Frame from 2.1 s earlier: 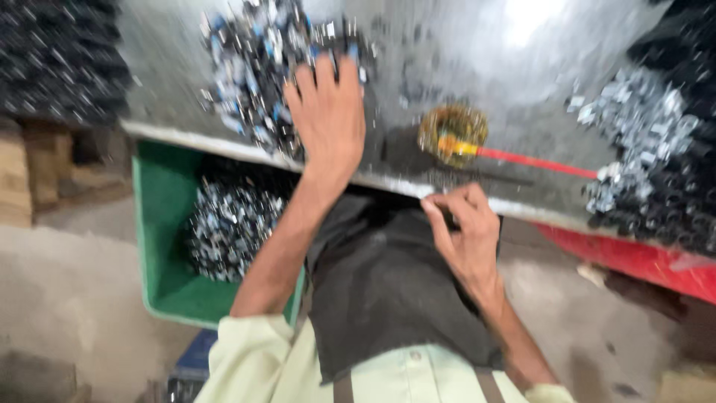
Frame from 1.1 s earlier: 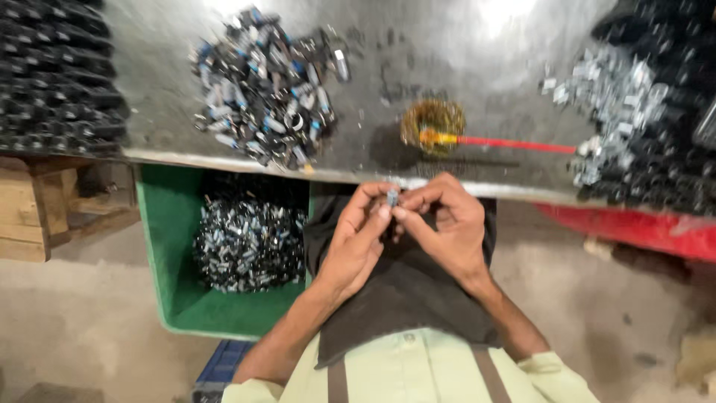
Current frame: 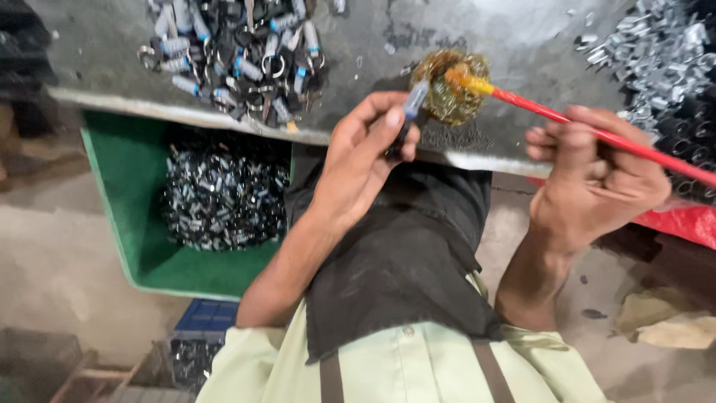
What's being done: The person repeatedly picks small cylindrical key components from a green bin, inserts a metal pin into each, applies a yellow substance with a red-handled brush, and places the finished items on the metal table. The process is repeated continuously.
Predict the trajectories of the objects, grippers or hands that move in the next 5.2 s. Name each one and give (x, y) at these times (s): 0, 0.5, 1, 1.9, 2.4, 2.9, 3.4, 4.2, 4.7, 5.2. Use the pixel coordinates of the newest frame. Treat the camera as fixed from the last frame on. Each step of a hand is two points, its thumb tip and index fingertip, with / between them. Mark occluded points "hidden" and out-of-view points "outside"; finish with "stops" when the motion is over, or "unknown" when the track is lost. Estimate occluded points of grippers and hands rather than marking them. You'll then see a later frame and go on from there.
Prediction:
red-handled brush: (582, 129) (556, 124) (530, 116) (530, 116) (530, 116) (530, 116) (562, 120) (533, 125) stops
gray lock cylinder with key: (413, 105) (335, 230) hidden hidden hidden hidden hidden hidden hidden hidden
gray lock cylinder with key: (339, 4) (339, 4) (347, 73) (356, 149) (389, 167) (394, 178) (405, 156) (358, 182) hidden hidden
left hand: (392, 120)/(404, 108) (319, 230)/(329, 213) unknown
right hand: (578, 119)/(573, 114) (548, 123)/(532, 117) (419, 176)/(423, 155) (397, 165)/(397, 139) (395, 183)/(404, 176) (399, 189)/(410, 180) (565, 112)/(560, 109) (480, 146)/(474, 138) (390, 163)/(395, 117) (417, 172)/(423, 177)

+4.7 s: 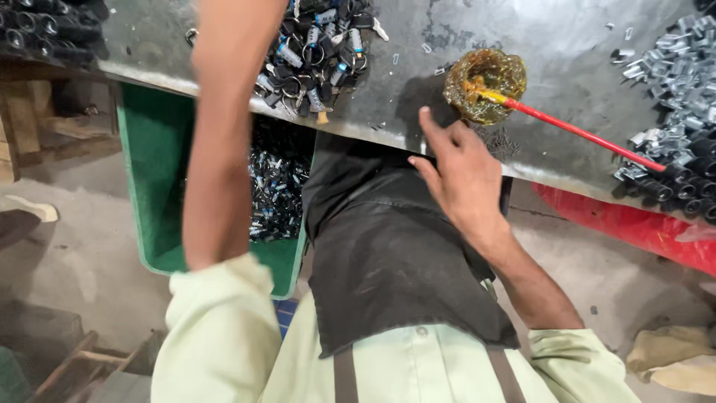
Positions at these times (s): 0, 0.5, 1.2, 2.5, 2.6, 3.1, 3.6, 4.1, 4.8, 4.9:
red-handled brush: (568, 130) (568, 130) (568, 130) (613, 139) (603, 144) (571, 120) stops
gray lock cylinder with key: hidden hidden (411, 170) (449, 108) (453, 105) hidden hidden hidden hidden hidden
gray lock cylinder with key: hidden hidden hidden hidden hidden hidden hidden (413, 168) (423, 181) (423, 183)
right hand: (415, 161)/(425, 115) (442, 171)/(448, 177) (431, 188)/(444, 179) (597, 131)/(600, 125) (607, 138)/(608, 131) (496, 158)/(491, 153) (424, 164)/(429, 134) (425, 184)/(434, 176) (434, 194)/(442, 184) (435, 195)/(446, 185)

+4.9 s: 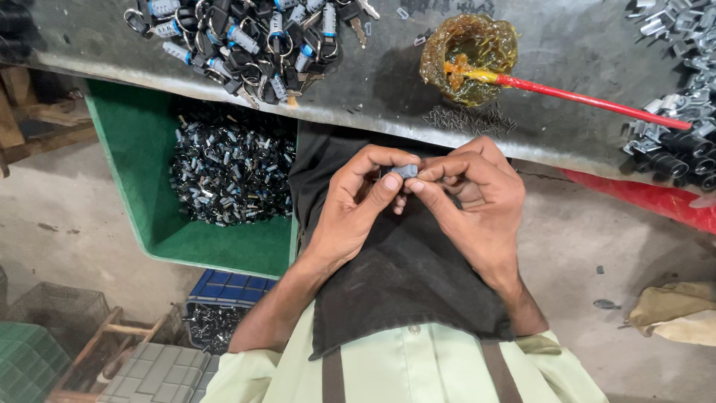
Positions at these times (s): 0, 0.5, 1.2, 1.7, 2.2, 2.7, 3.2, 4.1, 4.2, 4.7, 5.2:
red-handled brush: (571, 97) (602, 112) (589, 100) (589, 100) (589, 100) (589, 100) (589, 100) (610, 121) (609, 111) (572, 90) (572, 90)
gray lock cylinder with key: (405, 172) (403, 126) (379, 156) hidden hidden hidden hidden hidden hidden hidden hidden
gray lock cylinder with key: (329, 22) (329, 22) (329, 22) (329, 22) (283, 75) (397, 162) (404, 168) (425, 95) (421, 109) hidden hidden
gray lock cylinder with key: hidden hidden hidden hidden hidden (312, 58) (312, 58) (312, 58) (312, 58) (312, 58) (334, 95)
left hand: (395, 180)/(409, 166) (384, 141)/(389, 124) (356, 156)/(388, 132) (328, 77)/(304, 63) (320, 87)/(309, 68) (388, 170)/(402, 151) (391, 173)/(414, 158) (398, 106)/(418, 98) (391, 119)/(413, 111) (265, 138)/(264, 128) (340, 39)/(323, 9)
right hand: (418, 184)/(430, 173) (584, 98)/(585, 91) (521, 124)/(518, 107) (421, 152)/(416, 121) (424, 157)/(429, 147) (408, 174)/(418, 165) (413, 182)/(431, 167) (607, 111)/(597, 107) (592, 110)/(579, 99) (420, 151)/(421, 114) (456, 110)/(466, 120)

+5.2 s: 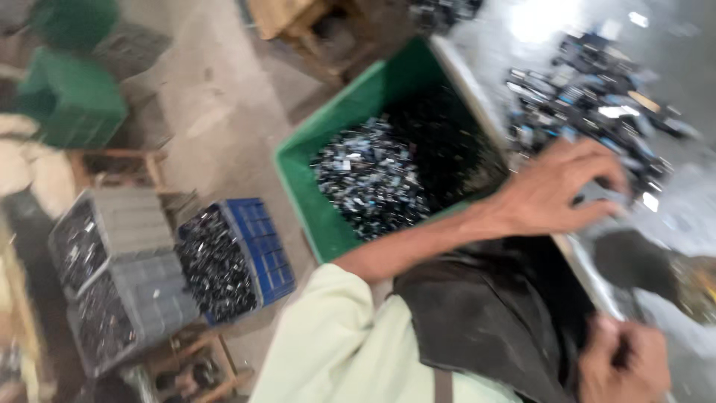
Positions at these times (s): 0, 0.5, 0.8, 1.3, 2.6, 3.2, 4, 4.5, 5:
gray lock cylinder with key: (582, 228) (577, 262) (574, 283) (557, 253) (576, 324) (648, 290) hidden hidden hidden
gray lock cylinder with key: hidden hidden hidden hidden hidden hidden hidden (627, 156) (553, 281)
left hand: (617, 208)/(625, 185) (567, 239)/(593, 257) (575, 260)/(585, 275) (553, 249)/(572, 242) (567, 313)/(580, 316) (613, 274)/(627, 282) (564, 182)/(571, 155) (626, 150)/(631, 140) (572, 309)/(566, 308)
right hand: (606, 317)/(605, 331) (585, 278)/(599, 282) (600, 256)/(592, 265) (583, 257)/(591, 257) (605, 350)/(647, 347) outside (576, 314)/(603, 299) (568, 299)/(585, 290) (564, 323)/(579, 328)

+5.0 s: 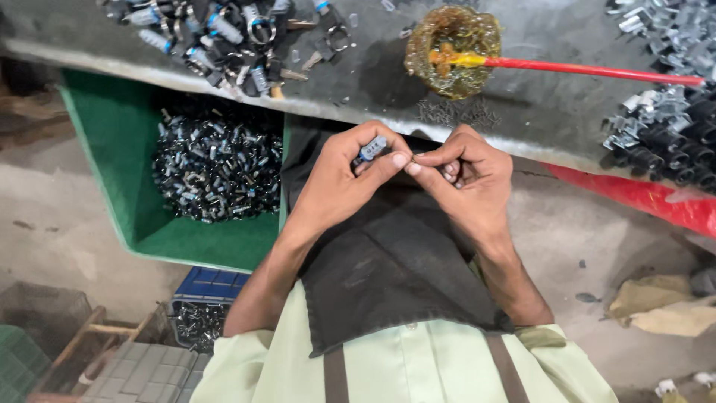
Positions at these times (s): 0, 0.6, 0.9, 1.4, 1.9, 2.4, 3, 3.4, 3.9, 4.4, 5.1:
red-handled brush: (571, 68) (571, 68) (571, 68) (571, 68) (587, 88) (587, 94) (593, 90) (582, 121) (518, 83) stops
gray lock cylinder with key: (371, 149) (383, 105) (397, 142) (404, 161) (410, 121) (415, 104) (339, 136) (410, 95) (271, 221) hidden hidden
gray lock cylinder with key: (322, 7) (322, 7) (322, 7) (322, 7) (322, 7) (322, 7) (322, 7) (322, 7) (322, 7) (353, 68) (396, 155)
left hand: (402, 157)/(401, 157) (389, 114)/(391, 93) (391, 151)/(400, 137) (400, 163)/(413, 155) (393, 130)/(401, 115) (388, 110)/(408, 101) (323, 153)/(325, 140) (380, 108)/(398, 99) (283, 213)/(266, 202) outside (386, 169)/(399, 151)
right hand: (412, 168)/(424, 161) (415, 137)/(423, 131) (410, 152)/(421, 147) (417, 175)/(441, 154) (567, 93)/(575, 90) (582, 94)/(566, 91) (592, 94)/(589, 84) (621, 118)/(608, 115) (406, 161)/(411, 123) (398, 135)/(395, 124) (401, 167)/(413, 158)

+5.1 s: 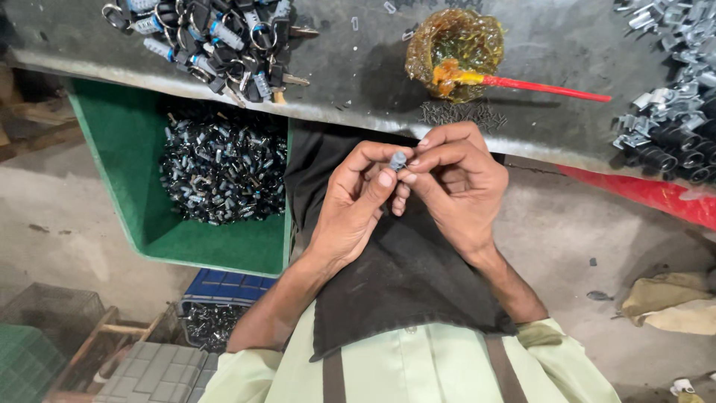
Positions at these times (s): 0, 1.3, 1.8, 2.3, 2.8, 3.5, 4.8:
red-handled brush: (526, 86) (526, 86) (526, 86) (526, 86) (583, 72) (592, 88) (583, 47)
gray lock cylinder with key: (397, 162) (402, 172) (413, 198) (410, 196) (390, 159) (409, 137) hidden
left hand: (388, 174)/(401, 156) (395, 179)/(409, 159) (394, 190)/(420, 192) (393, 190)/(417, 189) (371, 177)/(385, 154) (378, 151)/(401, 138) unknown
right hand: (403, 172)/(416, 163) (415, 183)/(426, 174) (409, 205)/(436, 169) (413, 201)/(426, 168) (613, 65)/(590, 65) (597, 99)/(590, 92) (407, 139)/(407, 116)

